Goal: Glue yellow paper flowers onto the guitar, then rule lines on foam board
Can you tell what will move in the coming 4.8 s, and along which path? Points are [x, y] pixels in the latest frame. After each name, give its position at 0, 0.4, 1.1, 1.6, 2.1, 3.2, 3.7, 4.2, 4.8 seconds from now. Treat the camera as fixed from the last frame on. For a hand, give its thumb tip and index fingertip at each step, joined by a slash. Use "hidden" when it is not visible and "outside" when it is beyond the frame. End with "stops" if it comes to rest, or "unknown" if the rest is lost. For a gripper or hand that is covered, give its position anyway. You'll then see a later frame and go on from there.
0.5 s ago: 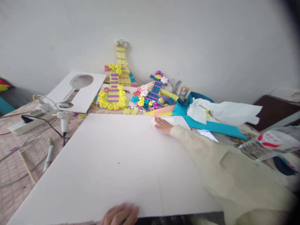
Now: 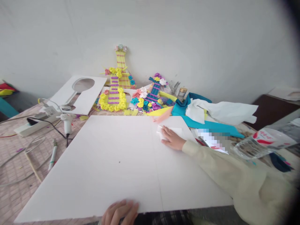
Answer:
white tissue: [169, 133] [188, 170] [219, 176] [218, 167] hidden [143, 131] [141, 117] [144, 121] [144, 121]
pink paper strip: [163, 116] [163, 116] [163, 116] [174, 91] [164, 102] stops
right hand: [161, 141]/[161, 130] [183, 192]/[175, 168] [224, 186]/[204, 173] [234, 156]/[211, 146] unknown

